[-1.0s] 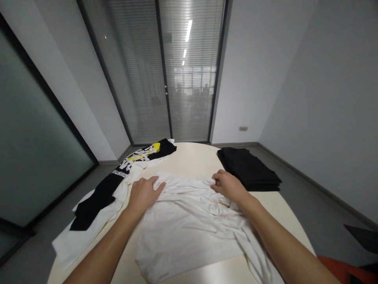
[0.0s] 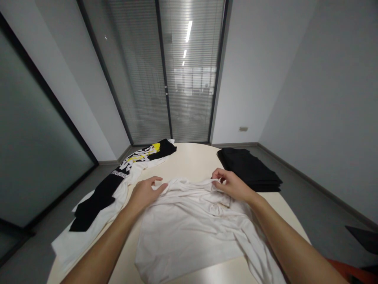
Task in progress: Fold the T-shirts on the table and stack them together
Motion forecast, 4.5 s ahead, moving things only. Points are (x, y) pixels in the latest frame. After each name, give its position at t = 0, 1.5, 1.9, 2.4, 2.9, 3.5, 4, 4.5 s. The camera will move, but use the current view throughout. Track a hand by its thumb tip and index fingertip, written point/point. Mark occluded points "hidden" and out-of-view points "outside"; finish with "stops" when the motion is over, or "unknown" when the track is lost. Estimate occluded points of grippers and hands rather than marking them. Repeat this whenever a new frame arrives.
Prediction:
plain white T-shirt: (191, 225) (188, 212) (187, 206) (188, 206) (189, 206) (187, 203) (184, 199) (186, 196)
left hand: (165, 184)/(161, 180) (162, 177)/(156, 160) (162, 167)/(156, 153) (161, 175)/(160, 166) (161, 184)/(158, 173) (150, 185)/(148, 179) (140, 178)/(142, 176) (179, 220)/(183, 203)
right hand: (214, 183)/(213, 182) (211, 169)/(209, 154) (203, 155)/(201, 140) (210, 159)/(210, 154) (216, 157)/(219, 150) (210, 176)/(211, 174) (204, 182)/(207, 171) (208, 191)/(208, 188)

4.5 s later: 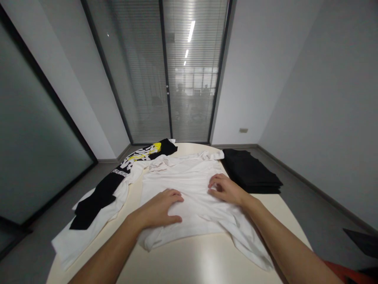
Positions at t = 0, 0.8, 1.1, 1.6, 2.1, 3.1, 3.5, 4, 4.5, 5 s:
plain white T-shirt: (188, 196) (185, 188) (186, 182) (187, 183) (186, 179) (187, 177) (186, 178) (186, 172) (186, 172) (187, 193)
left hand: (181, 220)/(184, 203) (166, 222)/(168, 207) (165, 205)/(165, 201) (158, 211)/(165, 201) (156, 188)/(157, 190) unknown
right hand: (210, 192)/(210, 189) (212, 206)/(219, 204) (220, 202)/(218, 198) (227, 220)/(224, 207) (234, 199)/(225, 193) (241, 179)/(235, 182) (234, 186)/(230, 186) (242, 171)/(240, 170) (244, 172)/(241, 166) (244, 199)/(236, 201)

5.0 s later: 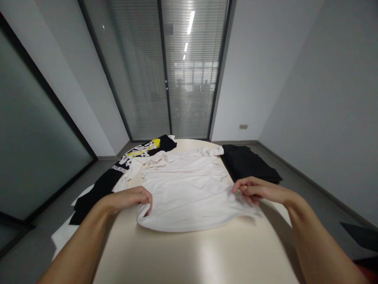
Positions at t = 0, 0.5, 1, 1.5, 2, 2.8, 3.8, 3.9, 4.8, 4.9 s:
plain white T-shirt: (187, 188) (186, 193) (186, 194) (187, 195) (187, 195) (188, 195) stops
left hand: (149, 204)/(148, 215) (165, 228)/(165, 226) (162, 241)/(169, 231) (170, 241)/(168, 241) (196, 243)/(199, 231) (192, 229)/(201, 209) (213, 254)/(227, 249) (214, 253)/(227, 251) (200, 216)/(205, 198) (194, 194)/(197, 183)
right hand: (243, 193)/(235, 195) (229, 220)/(224, 209) (235, 220)/(235, 215) (236, 232)/(235, 221) (242, 234)/(235, 212) (242, 239)/(235, 217) (223, 190)/(227, 191) (220, 193)/(220, 189) (208, 183)/(209, 182) (204, 176)/(208, 178)

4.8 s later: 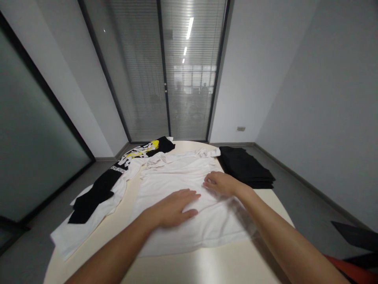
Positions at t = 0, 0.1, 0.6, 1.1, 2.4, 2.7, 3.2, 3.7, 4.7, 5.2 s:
plain white T-shirt: (184, 197) (185, 197) (185, 197) (185, 206) (186, 207) (186, 209) (185, 220) (186, 220) (185, 219) (185, 222)
left hand: (196, 214)/(201, 197) (190, 193)/(193, 183) (173, 173)/(175, 169) (172, 184)/(174, 175) (172, 166)/(169, 172) (170, 168)/(169, 171) (171, 182)/(168, 174) (172, 185)/(167, 176) (165, 183)/(163, 173) (166, 187)/(163, 176)
right hand: (204, 183)/(206, 182) (201, 176)/(204, 178) (202, 164)/(203, 168) (208, 171)/(205, 173) (200, 165)/(206, 170) (209, 164)/(209, 172) (209, 178)/(206, 176) (204, 184)/(206, 177) (208, 180)/(209, 175) (204, 190)/(204, 178)

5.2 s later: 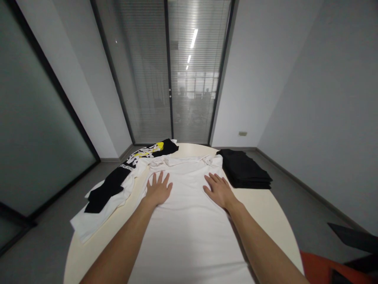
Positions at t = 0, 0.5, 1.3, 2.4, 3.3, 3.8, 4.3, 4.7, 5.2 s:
plain white T-shirt: (188, 216) (189, 213) (187, 204) (185, 197) (183, 194) (186, 194) stops
left hand: (171, 184)/(168, 174) (177, 176)/(172, 168) (174, 172)/(173, 166) (175, 167)/(171, 156) (169, 160)/(168, 155) (177, 163)/(175, 157) (179, 164)/(176, 158) unknown
right hand: (205, 187)/(206, 177) (198, 179)/(201, 172) (199, 164)/(200, 164) (197, 158)/(196, 156) (195, 157)/(194, 155) (215, 156)/(214, 156) (212, 151)/(216, 152) (217, 155)/(218, 152) (221, 149)/(227, 143)

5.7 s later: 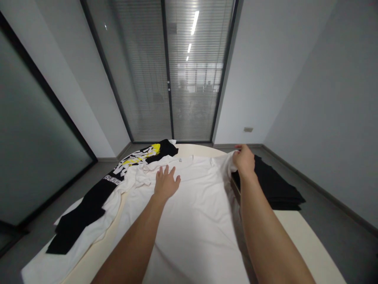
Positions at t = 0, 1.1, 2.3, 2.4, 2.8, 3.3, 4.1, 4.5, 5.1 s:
plain white T-shirt: (189, 219) (190, 224) (192, 230) (191, 229) (191, 229) (189, 227) (187, 217) stops

